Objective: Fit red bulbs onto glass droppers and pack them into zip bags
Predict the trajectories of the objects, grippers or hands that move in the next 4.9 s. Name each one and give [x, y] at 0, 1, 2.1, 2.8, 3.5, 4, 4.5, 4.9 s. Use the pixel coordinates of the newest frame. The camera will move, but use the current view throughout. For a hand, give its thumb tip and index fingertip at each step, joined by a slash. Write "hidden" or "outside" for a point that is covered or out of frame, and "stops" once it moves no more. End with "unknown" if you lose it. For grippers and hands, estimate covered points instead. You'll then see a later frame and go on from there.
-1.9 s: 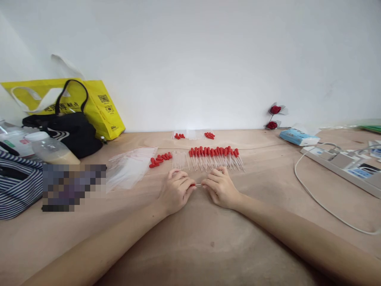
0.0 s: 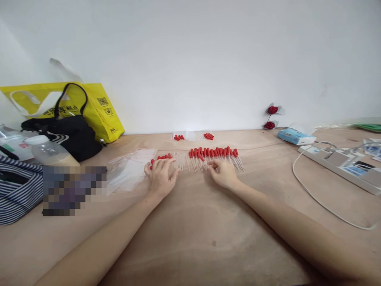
red rubber bulb: [201, 157] [190, 155] stops
glass dropper tube: [208, 164] hidden [193, 165] stops
red rubber bulb: hidden [156, 165] [183, 181] [185, 178] [187, 176] [186, 178] [190, 185] [188, 182]
left hand: [177, 169]/[176, 162] [160, 163]/[160, 161] [186, 181]/[188, 181] [186, 180]/[187, 180] [189, 177]/[192, 176] [190, 178]/[191, 179] [194, 185]/[195, 187] [194, 188]/[192, 179]
right hand: [210, 168]/[207, 168] [195, 161]/[196, 163] [207, 182]/[209, 183] [205, 178]/[206, 181] [204, 177]/[202, 177] [201, 182]/[200, 185] [202, 184]/[199, 187] [202, 181]/[200, 184]

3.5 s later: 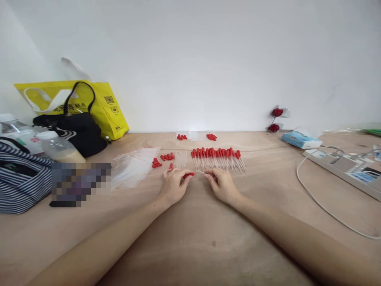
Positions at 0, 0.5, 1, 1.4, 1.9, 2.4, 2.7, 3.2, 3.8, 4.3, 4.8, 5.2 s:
red rubber bulb: [189, 175] [188, 176] [192, 184] [190, 180] [187, 176] [190, 154] stops
glass dropper tube: [202, 174] [199, 178] [200, 184] [200, 180] [198, 180] hidden hidden hidden [192, 162] stops
red rubber bulb: [171, 166] [171, 166] [171, 166] [171, 166] [171, 166] [171, 166] [171, 163] [171, 162] [189, 181] [190, 180] stops
left hand: [191, 176]/[194, 175] [192, 177]/[193, 178] [196, 184]/[197, 186] [196, 187]/[193, 178] [190, 178]/[190, 180] [170, 166]/[166, 163] [173, 166]/[168, 168] [169, 165]/[166, 166] [187, 184]/[186, 183] [192, 181]/[193, 183] [191, 178]/[192, 179] [192, 179]/[194, 180]
right hand: [206, 176]/[204, 177] [203, 181]/[201, 184] [204, 184]/[201, 186] [204, 180]/[202, 183] [203, 183]/[198, 183] [191, 163]/[191, 159] [188, 161]/[189, 162] [184, 159]/[186, 162] [214, 177]/[212, 178] [210, 181]/[213, 182] [208, 179]/[209, 182] [206, 184]/[204, 186]

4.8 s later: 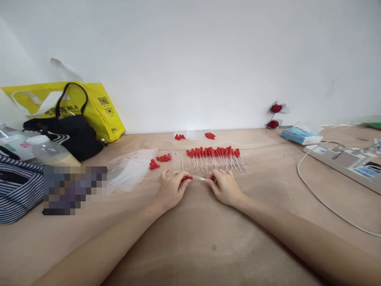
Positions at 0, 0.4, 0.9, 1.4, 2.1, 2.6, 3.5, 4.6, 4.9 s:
red rubber bulb: [188, 178] [187, 180] [190, 186] [190, 184] [190, 189] [188, 183] [188, 153] stops
glass dropper tube: [201, 179] [198, 181] [200, 184] [200, 183] [200, 187] [199, 183] hidden [189, 163] [189, 163]
red rubber bulb: hidden hidden hidden hidden hidden hidden [155, 167] [173, 179] [177, 175]
left hand: [189, 180]/[191, 180] [191, 180]/[193, 181] [193, 186]/[195, 187] [192, 184]/[194, 186] [196, 189]/[195, 190] [194, 184]/[194, 184] [158, 168]/[158, 165] [176, 180]/[179, 176] [178, 177]/[182, 175]
right hand: [207, 180]/[208, 182] [205, 186]/[203, 188] [207, 184]/[206, 186] [209, 184]/[206, 184] [203, 186]/[206, 193] [203, 182]/[202, 188] [190, 161]/[190, 160] [208, 180]/[210, 181] [206, 186]/[210, 184]

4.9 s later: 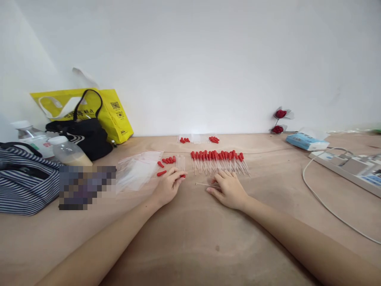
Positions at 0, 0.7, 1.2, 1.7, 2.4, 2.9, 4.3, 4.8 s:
red rubber bulb: [182, 176] [188, 183] [193, 180] [195, 188] [197, 189] [196, 191] [192, 153] [191, 156]
glass dropper tube: [205, 185] [207, 180] [203, 183] [203, 188] [203, 189] [203, 190] [191, 165] [189, 166]
left hand: [183, 178]/[187, 177] [190, 184]/[191, 185] [194, 183]/[196, 184] [196, 188]/[197, 190] [198, 191]/[198, 192] [198, 191]/[199, 192] [193, 157]/[190, 155] [184, 160]/[181, 157]
right hand: [210, 188]/[214, 186] [213, 183]/[210, 183] [208, 186]/[204, 186] [209, 189]/[205, 190] [206, 190]/[203, 193] [206, 189]/[203, 193] [216, 183]/[213, 184] [215, 183]/[214, 185]

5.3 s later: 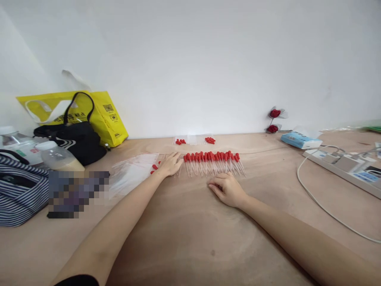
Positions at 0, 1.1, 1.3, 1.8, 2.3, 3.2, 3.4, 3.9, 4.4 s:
red rubber bulb: hidden hidden [176, 182] [171, 178] [173, 181] [190, 185] [190, 186] [187, 188] [189, 192]
glass dropper tube: hidden hidden hidden [191, 181] [211, 176] [204, 181] [202, 183] [199, 189] [200, 192]
bunch of glass dropper tubes: [179, 171] [187, 186] [184, 177] stops
left hand: [182, 160]/[182, 155] [178, 172]/[181, 166] [173, 178]/[173, 173] [177, 179]/[178, 174] [178, 179]/[178, 180] [192, 189]/[194, 182] [192, 188]/[195, 184] [192, 189]/[193, 190] [195, 193]/[195, 195]
right hand: [211, 186]/[209, 188] [206, 185]/[205, 188] [193, 184]/[197, 188] [191, 179]/[194, 186] [215, 182]/[214, 183] [211, 185]/[207, 186] [210, 188]/[205, 187] [207, 194]/[203, 194] [206, 193]/[202, 195]

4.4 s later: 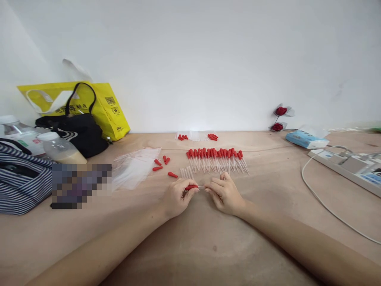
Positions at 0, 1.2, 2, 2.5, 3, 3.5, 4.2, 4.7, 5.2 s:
red rubber bulb: [192, 188] [182, 152] [184, 154] stops
glass dropper tube: [202, 188] [184, 163] stops
red rubber bulb: [173, 175] [173, 175] [171, 173] [172, 175] [178, 174] [189, 176] [190, 180] [191, 179] [191, 182]
glass dropper tube: hidden hidden hidden hidden [211, 170] [202, 177] [202, 182] [200, 183] [201, 185]
left hand: [197, 189]/[197, 190] [188, 156]/[182, 150] [179, 171]/[180, 170] [173, 175]/[174, 177] [180, 176]/[183, 173] [193, 177]/[195, 173] [193, 180]/[195, 179] [191, 179]/[195, 179] [192, 182]/[196, 183]
right hand: [209, 189]/[204, 191] [212, 186]/[205, 181] [194, 178]/[198, 181] [197, 177]/[200, 177] [223, 177]/[215, 173] [216, 181]/[208, 179] [212, 187]/[206, 187] [210, 189]/[204, 189] [213, 187]/[207, 189]

